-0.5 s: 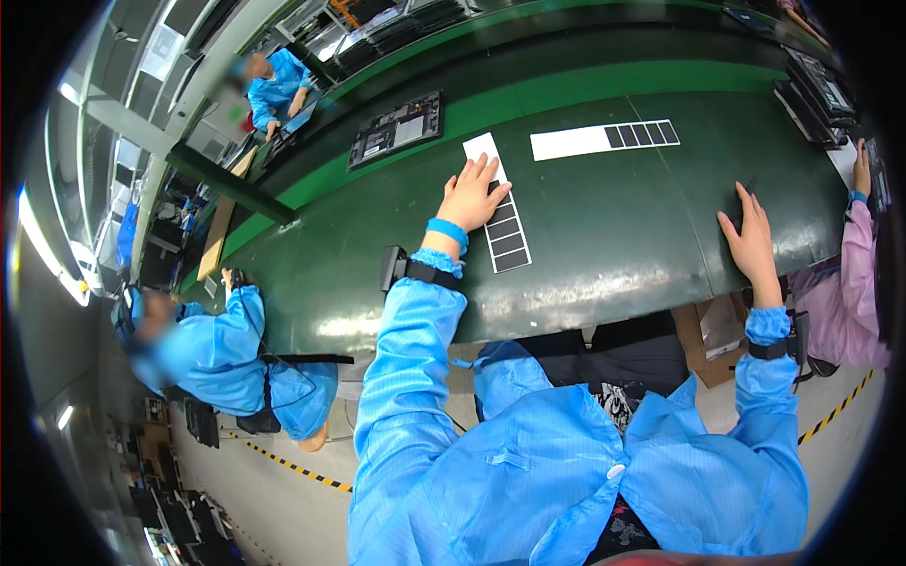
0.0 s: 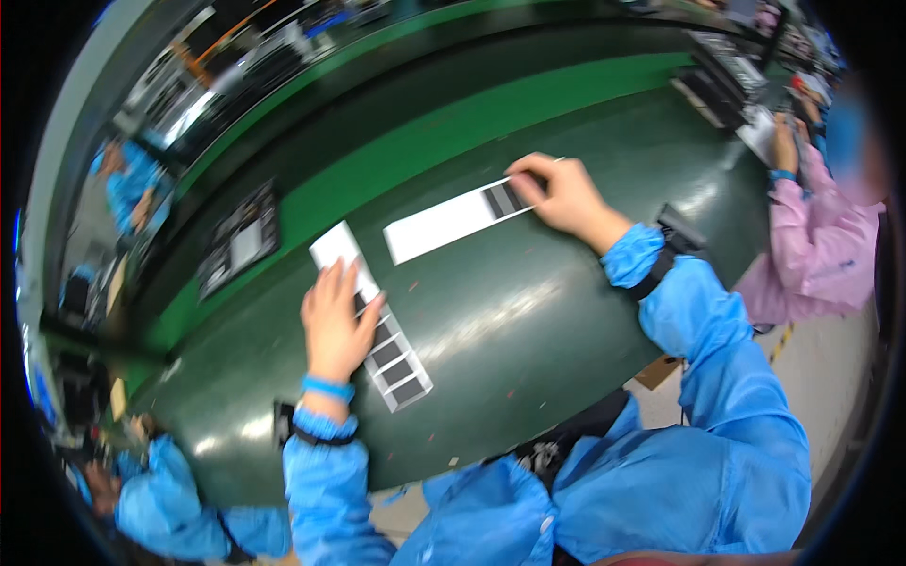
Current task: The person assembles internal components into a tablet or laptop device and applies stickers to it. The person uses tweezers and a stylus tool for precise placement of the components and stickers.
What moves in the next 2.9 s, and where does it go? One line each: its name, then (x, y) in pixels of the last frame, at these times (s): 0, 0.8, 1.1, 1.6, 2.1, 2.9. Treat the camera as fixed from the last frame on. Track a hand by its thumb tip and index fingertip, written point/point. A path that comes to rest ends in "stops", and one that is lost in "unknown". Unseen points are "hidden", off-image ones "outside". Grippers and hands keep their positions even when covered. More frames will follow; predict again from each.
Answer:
right hand: (514, 172)/(510, 166) (530, 169)/(532, 146) (527, 169)/(529, 154) (525, 172)/(526, 160) (524, 176)/(525, 161) (523, 193)/(524, 159)

